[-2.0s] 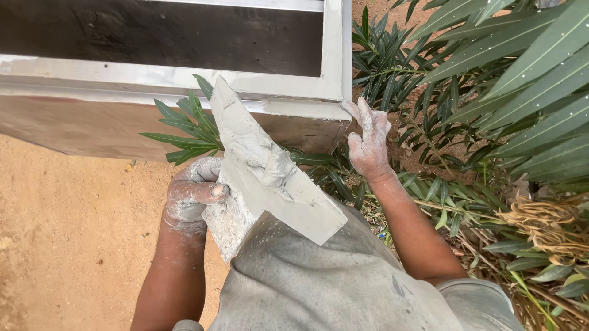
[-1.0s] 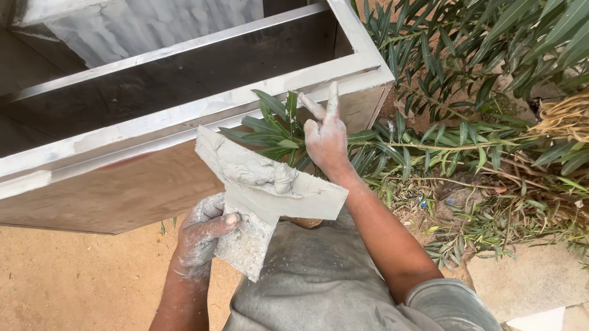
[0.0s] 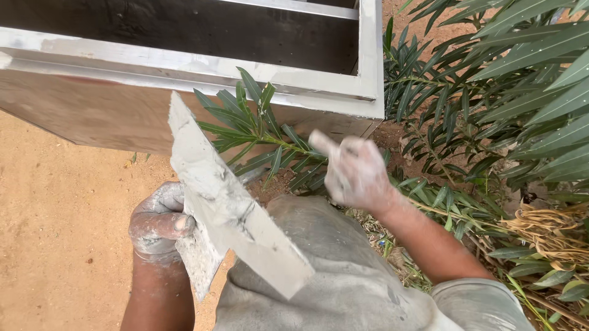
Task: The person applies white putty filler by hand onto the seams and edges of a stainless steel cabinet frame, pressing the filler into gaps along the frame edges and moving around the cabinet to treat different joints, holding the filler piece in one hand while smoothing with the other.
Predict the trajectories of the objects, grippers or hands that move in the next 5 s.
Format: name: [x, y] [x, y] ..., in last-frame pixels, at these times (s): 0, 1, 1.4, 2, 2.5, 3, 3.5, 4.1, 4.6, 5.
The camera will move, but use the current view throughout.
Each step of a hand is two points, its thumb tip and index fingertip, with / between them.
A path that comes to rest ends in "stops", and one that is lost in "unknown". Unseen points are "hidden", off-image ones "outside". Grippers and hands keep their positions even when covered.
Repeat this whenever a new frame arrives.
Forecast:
T-shaped putty scraper: [221, 207] [313, 197] [272, 193] [257, 194] [284, 184] [265, 180] [236, 192] [86, 243] outside outside
left hand: [182, 229]/[221, 197] [270, 201]/[296, 193] [237, 213]/[266, 185] [225, 218]/[249, 188] [246, 208]/[266, 184] [235, 205]/[256, 184] [204, 219]/[234, 196] [83, 277]/[99, 255] outside outside
right hand: [328, 167]/[322, 150] [365, 193]/[399, 137] [360, 88]/[359, 36] [434, 85]/[448, 54] [374, 58]/[357, 34] [406, 16]/outside [401, 22]/outside [115, 254]/[105, 241] outside outside

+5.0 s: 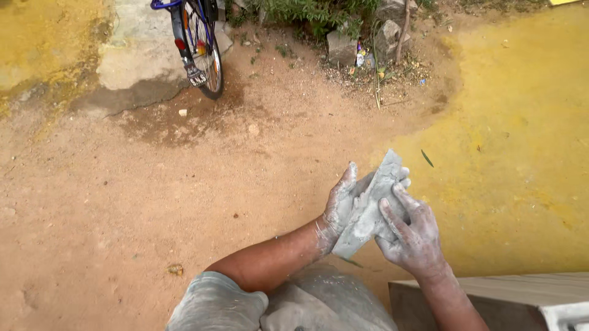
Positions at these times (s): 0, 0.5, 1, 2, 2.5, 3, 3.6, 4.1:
T-shaped putty scraper: [373, 207] [495, 180] outside [450, 309] [524, 289] [511, 314] outside [585, 320]
left hand: [351, 164]/[397, 169] [512, 70]/[548, 80] [552, 120]/[555, 158] outside outside outside outside [572, 272]/[553, 275]
right hand: [382, 230]/[387, 204] [461, 185]/[484, 174] [543, 269]/[587, 280] [439, 285]/[449, 317] [515, 257]/[525, 288] [507, 279]/[508, 309] outside [568, 289]/outside

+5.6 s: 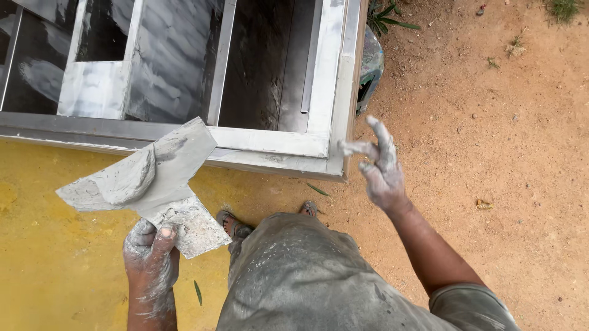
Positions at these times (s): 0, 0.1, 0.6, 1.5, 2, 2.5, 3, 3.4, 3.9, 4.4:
T-shaped putty scraper: [156, 184] [166, 173] [206, 144] [166, 53] [208, 89] [196, 175] [270, 199] [258, 195] [203, 152] [159, 146]
left hand: [170, 228]/[176, 207] [178, 222]/[184, 201] [207, 192]/[214, 172] [134, 90]/[160, 79] [167, 104]/[194, 98] [164, 141]/[200, 150] [230, 179]/[261, 170] [213, 197]/[234, 186] [164, 154]/[185, 137] [114, 146]/[147, 136]
right hand: [364, 153]/[378, 113] [370, 97]/[391, 47] [357, 122]/[355, 96] [321, 191]/[349, 183] [247, 191]/[267, 174] [226, 211]/[226, 193] [303, 227]/[354, 180] [371, 75]/[372, 32] [364, 183]/[359, 154] [280, 186]/[297, 164]

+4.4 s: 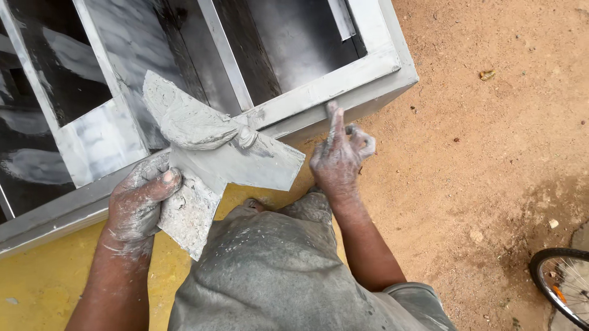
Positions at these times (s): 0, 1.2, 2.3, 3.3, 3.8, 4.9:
T-shaped putty scraper: [207, 156] [230, 167] [297, 155] [280, 157] [217, 225] [215, 229]
left hand: [171, 176]/[188, 154] [193, 187]/[200, 164] [271, 171]/[276, 149] [259, 184]/[260, 161] [204, 259]/[202, 232] [199, 260]/[200, 241]
right hand: [328, 140]/[342, 105] [384, 94]/[451, 73] outside [335, 173]/[327, 194] [325, 195]/[331, 195] [320, 118]/[344, 55]

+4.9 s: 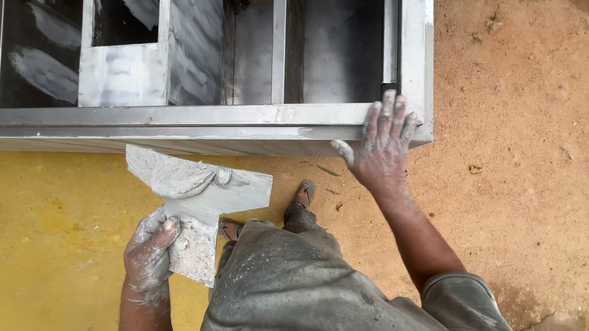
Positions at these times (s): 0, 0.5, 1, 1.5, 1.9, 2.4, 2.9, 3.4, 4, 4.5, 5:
T-shaped putty scraper: [196, 202] [201, 196] [263, 167] [160, 214] [260, 188] [359, 206] [448, 119] [409, 92] [423, 111] [416, 81] [458, 74]
left hand: [169, 225]/[176, 208] [176, 220]/[182, 205] [242, 191]/[239, 183] [65, 236]/[151, 167] [45, 169]/[101, 74] [271, 125]/[258, 34] [246, 72]/[293, 36] [247, 83]/[286, 40] [281, 70]/[336, 28] [282, 60]/[335, 21] [283, 65]/[334, 21]
right hand: [335, 142]/[376, 99] [375, 145]/[416, 105] [269, 190]/[257, 179] [208, 218]/[159, 212] [292, 196]/[265, 192] [396, 218]/[346, 205] [487, 146]/[453, 116] [450, 108]/[418, 89] [461, 129]/[429, 115] [451, 95]/[420, 89] [498, 91]/[455, 78]

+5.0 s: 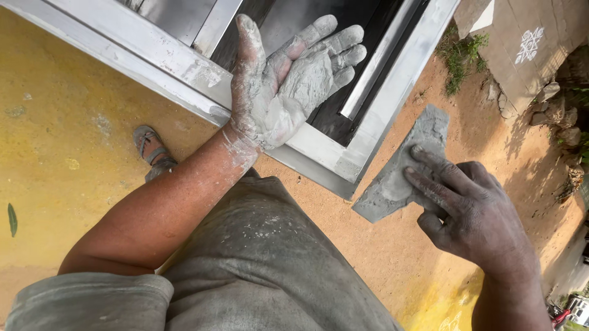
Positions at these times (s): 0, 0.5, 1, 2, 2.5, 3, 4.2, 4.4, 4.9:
T-shaped putty scraper: [405, 170] [404, 110] [404, 91] [429, 255] [299, 185] [282, 216] [414, 80] [371, 168] [243, 260]
left hand: [235, 24]/[332, 20] [220, 27]/[322, 13] [223, 27]/[324, 12] [267, 4]/[325, 94] [187, 10]/[209, 121] [197, 16]/[210, 127] outside/[232, 98] outside/[233, 105] outside/[231, 106]
right hand: [425, 209]/[400, 172] [426, 151]/[408, 116] [432, 131]/[408, 92] [390, 265]/[415, 232] [255, 214]/[300, 187] [235, 237]/[279, 210] [411, 102]/[418, 81] [353, 189]/[357, 174] [202, 296]/[250, 263]

